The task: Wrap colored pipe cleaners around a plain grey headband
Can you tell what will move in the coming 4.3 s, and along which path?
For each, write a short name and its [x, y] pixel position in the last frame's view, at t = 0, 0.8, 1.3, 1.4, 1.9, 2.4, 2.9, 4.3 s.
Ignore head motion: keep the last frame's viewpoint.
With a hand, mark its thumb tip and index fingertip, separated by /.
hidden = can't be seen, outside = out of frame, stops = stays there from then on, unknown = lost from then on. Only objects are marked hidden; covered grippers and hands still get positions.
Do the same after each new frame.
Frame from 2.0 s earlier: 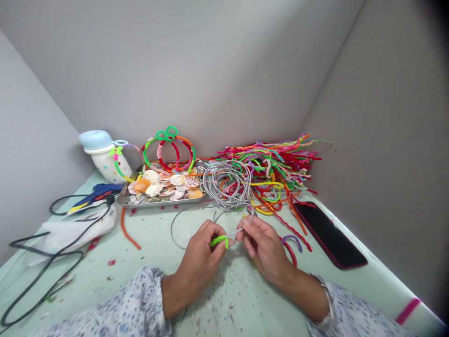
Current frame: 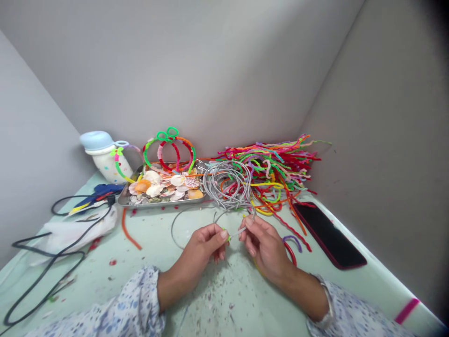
left hand: [230, 232]/[225, 246] [227, 232]/[226, 240] [225, 238]/[228, 236] [225, 238]/[229, 236] [225, 238]/[230, 237] [230, 240]/[229, 246] [230, 238]/[229, 249] [226, 240]/[225, 247]

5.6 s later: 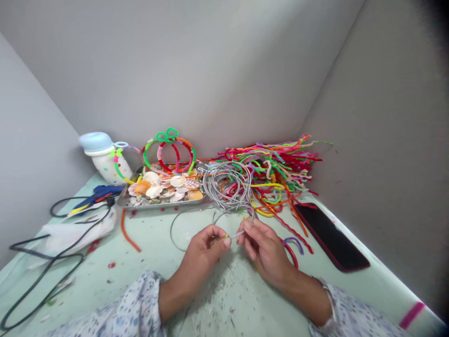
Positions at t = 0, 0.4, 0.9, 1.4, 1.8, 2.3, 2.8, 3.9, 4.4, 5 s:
lime green pipe cleaner: [226, 238] [219, 242] [216, 240] [214, 240] [216, 240] [227, 239] hidden [223, 243] [221, 242] hidden
left hand: [232, 238]/[226, 242] [225, 239]/[224, 241] [224, 237]/[229, 234] [224, 237]/[229, 232] [226, 237]/[230, 238] [225, 233]/[229, 234] [227, 236]/[231, 243] [234, 247]/[237, 245] [228, 243]/[227, 244] [235, 245]/[228, 249]

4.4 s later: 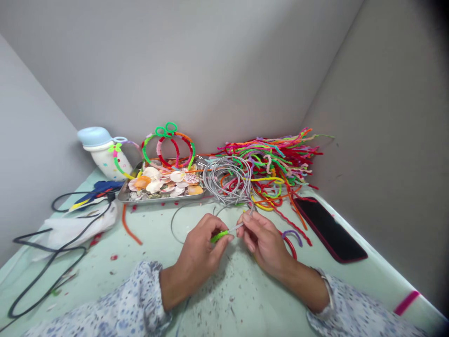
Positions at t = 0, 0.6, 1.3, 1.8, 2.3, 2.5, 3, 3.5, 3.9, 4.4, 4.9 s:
grey headband: [239, 227] [239, 228] [241, 226] [251, 213] [251, 202] [251, 201] [248, 196] [249, 200] [249, 200] [248, 184] [248, 184]
lime green pipe cleaner: [220, 235] hidden hidden [236, 227] [232, 225] [232, 225] [231, 221] [232, 226] [233, 227] [226, 218] [224, 218]
left hand: [228, 235]/[227, 236] [234, 237]/[228, 241] [234, 230]/[233, 242] [235, 233]/[237, 235] [230, 225]/[235, 234] [226, 218]/[233, 233] [228, 223]/[229, 236] [230, 227]/[230, 241] [232, 228]/[232, 242] [225, 221]/[225, 234] [222, 219]/[231, 231]
right hand: [243, 215]/[241, 227] [242, 216]/[240, 230] [244, 214]/[240, 224] [256, 199]/[250, 210] [237, 211]/[237, 219] [238, 210]/[241, 221] [236, 215]/[234, 219] [235, 219]/[234, 223] [236, 218]/[234, 223] [263, 187]/[263, 184] [255, 189]/[251, 190]

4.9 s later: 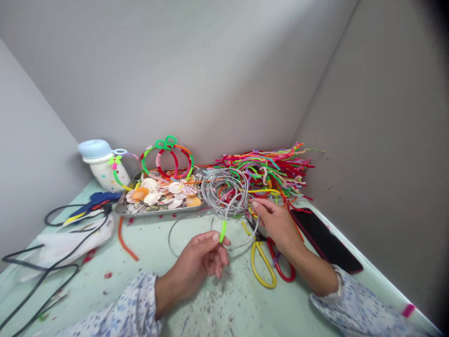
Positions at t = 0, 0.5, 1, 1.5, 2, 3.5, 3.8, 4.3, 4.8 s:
grey headband: [246, 197] [242, 206] [241, 209] [241, 211] [241, 210] [239, 212] [239, 209] [235, 211] [235, 214]
lime green pipe cleaner: [223, 232] [218, 244] [218, 248] [217, 251] [216, 245] [217, 247] [219, 248] [217, 252] [219, 257]
short purple pipe cleaner: hidden hidden hidden hidden hidden [268, 238] [247, 226] [235, 248] [234, 256]
left hand: [221, 233]/[229, 246] [217, 228]/[225, 234] [219, 230]/[225, 240] [222, 234]/[223, 247] [216, 227]/[220, 236] [222, 235]/[223, 235] [224, 235]/[228, 233] [222, 238]/[230, 227] [227, 241]/[227, 246]
right hand: [253, 202]/[249, 203] [248, 209]/[243, 209] [247, 212]/[241, 212] [246, 214]/[241, 214] [246, 213]/[241, 214] [272, 233]/[273, 237] [248, 240]/[247, 243] [238, 256]/[248, 266] [238, 261]/[238, 267]

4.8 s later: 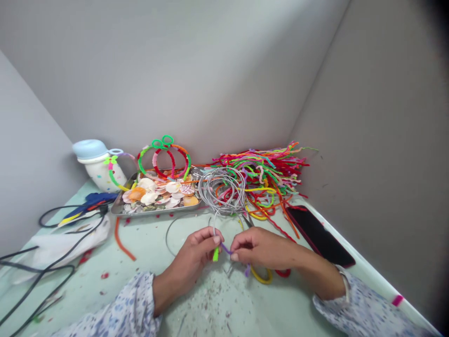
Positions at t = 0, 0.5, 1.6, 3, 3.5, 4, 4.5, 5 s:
short purple pipe cleaner: [231, 253] [232, 250] [240, 211] [235, 219] [232, 220] [284, 207] [287, 227] [282, 226]
left hand: [223, 238]/[224, 243] [220, 234]/[219, 238] [224, 237]/[228, 234] [225, 236]/[221, 246] [222, 234]/[220, 243] [216, 228]/[228, 236] [218, 233]/[228, 236] [223, 233]/[221, 239]
right hand: [234, 258]/[235, 264] [250, 269]/[245, 267] [231, 227]/[235, 228] [246, 206]/[245, 211] [243, 206]/[244, 214] [274, 191]/[277, 197] [269, 214]/[269, 218] [265, 220]/[263, 225]

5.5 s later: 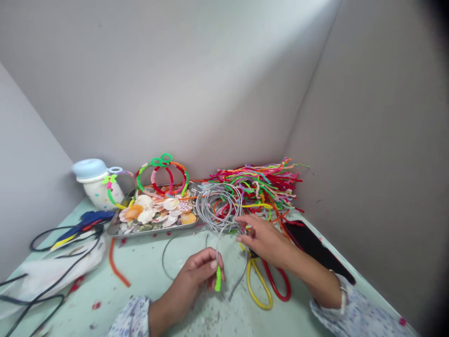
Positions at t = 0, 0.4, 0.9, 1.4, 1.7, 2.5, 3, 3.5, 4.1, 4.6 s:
long lavender pipe cleaner: hidden hidden hidden hidden hidden [245, 170] [252, 153] [253, 148] [279, 105] [291, 117]
right hand: [240, 236]/[234, 221] [238, 225]/[228, 227] [244, 225]/[239, 233] [245, 211]/[240, 213] [247, 171]/[243, 172] [246, 171]/[244, 173] [255, 152]/[252, 153] [253, 145]/[253, 149] [285, 109]/[282, 112] [304, 116]/[302, 120]

